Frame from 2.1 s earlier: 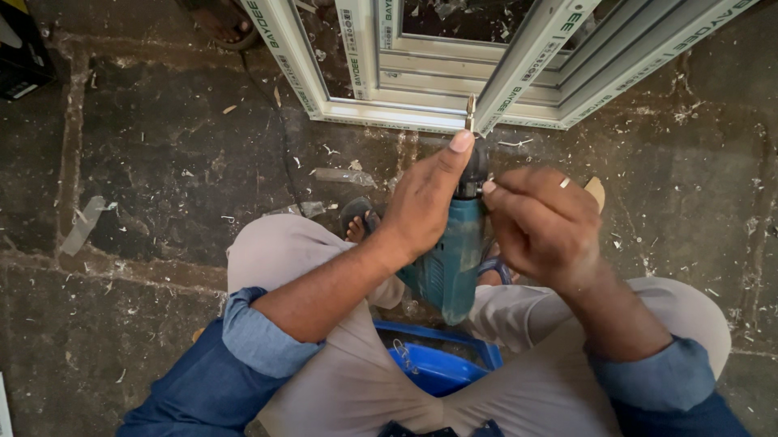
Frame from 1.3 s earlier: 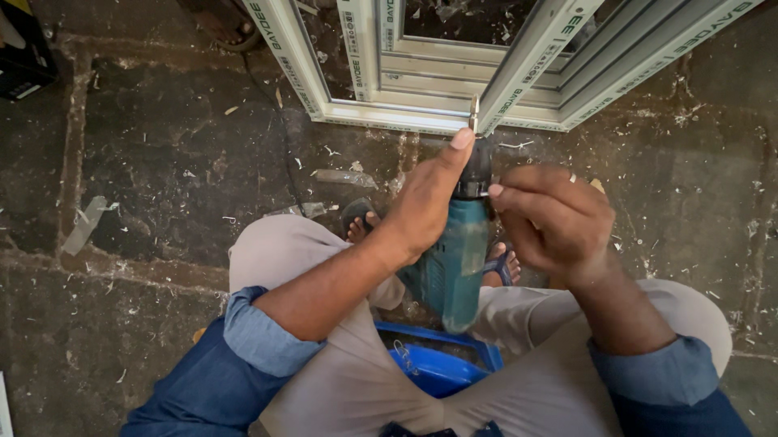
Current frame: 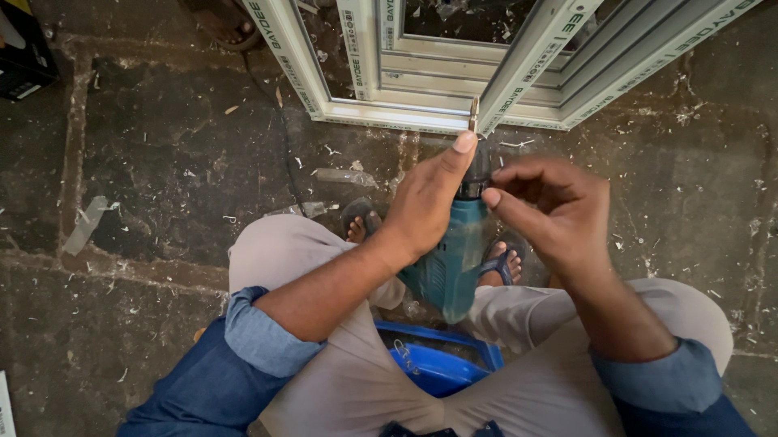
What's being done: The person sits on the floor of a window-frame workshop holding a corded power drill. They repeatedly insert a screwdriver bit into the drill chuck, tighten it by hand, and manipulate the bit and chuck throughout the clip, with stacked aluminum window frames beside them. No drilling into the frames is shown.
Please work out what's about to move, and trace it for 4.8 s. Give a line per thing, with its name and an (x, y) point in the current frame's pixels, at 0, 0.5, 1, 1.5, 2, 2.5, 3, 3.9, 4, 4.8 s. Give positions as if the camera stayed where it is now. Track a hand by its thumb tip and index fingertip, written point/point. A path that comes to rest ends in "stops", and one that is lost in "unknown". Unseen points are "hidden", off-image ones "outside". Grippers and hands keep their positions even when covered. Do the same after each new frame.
left hand: (459, 143)/(477, 157) (463, 141)/(478, 162) (463, 145)/(474, 168) (464, 146)/(470, 170) (464, 148)/(473, 166) (464, 146)/(470, 173) stops

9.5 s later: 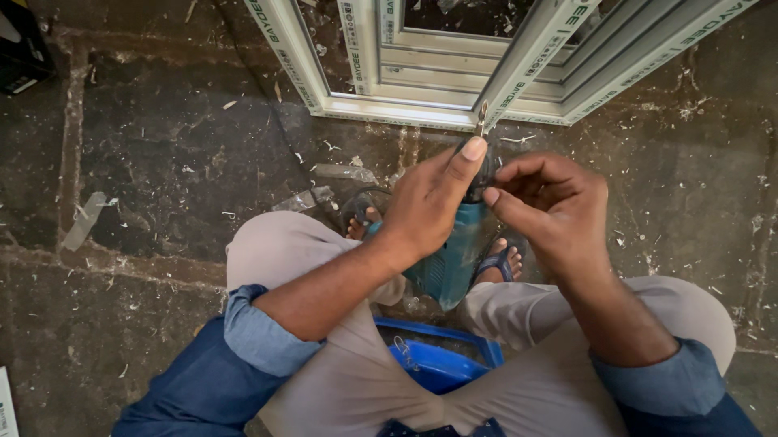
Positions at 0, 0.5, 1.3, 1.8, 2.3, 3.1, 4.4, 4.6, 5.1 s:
teal corded power drill with bit: (459, 240) (460, 239) (459, 240) (458, 241) (458, 240) (463, 240) (460, 240) (452, 243) (440, 231)
small metal chuck key: hidden hidden hidden hidden hidden (500, 182) (536, 184) (497, 174) (504, 138)
left hand: (472, 147)/(473, 172) (474, 146)/(473, 172) (470, 145)/(471, 173) (469, 144)/(469, 170) (470, 145)/(469, 173) (468, 142)/(473, 172) (462, 151)/(465, 179) (445, 158)/(461, 164) (423, 137)/(453, 182)
right hand: (492, 193)/(500, 178) (494, 193)/(502, 176) (490, 195)/(500, 177) (489, 198)/(498, 178) (490, 199)/(499, 177) (534, 169)/(517, 169) (578, 203)/(559, 204) (554, 169)/(530, 183) (523, 144)/(512, 125)

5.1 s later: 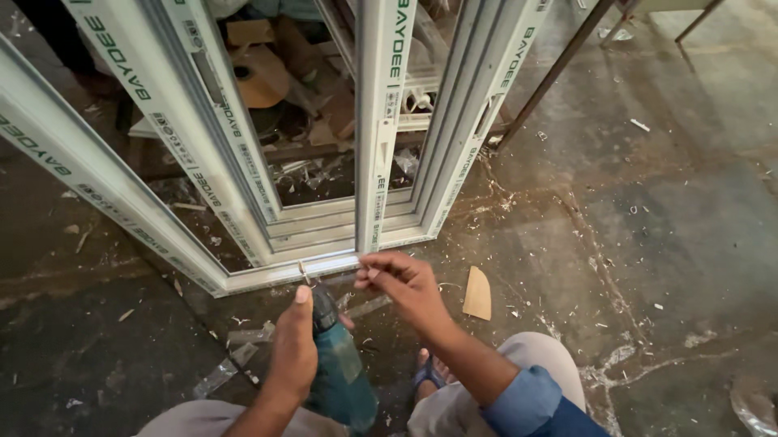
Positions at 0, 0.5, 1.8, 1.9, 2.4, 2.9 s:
teal corded power drill with bit: (337, 362) (337, 361) (325, 368) (329, 367) (326, 363) (299, 337)
small metal chuck key: (360, 272) (343, 290) hidden hidden hidden hidden
left hand: (298, 291)/(337, 316) (293, 291)/(336, 298) (296, 306)/(323, 284) (301, 301)/(329, 289) (302, 307)/(329, 299) (206, 301)/(267, 282)
right hand: (374, 272)/(362, 261) (358, 291)/(348, 285) (359, 298)/(354, 287) (354, 302)/(348, 290) (356, 306)/(347, 295) (352, 313)/(314, 306)

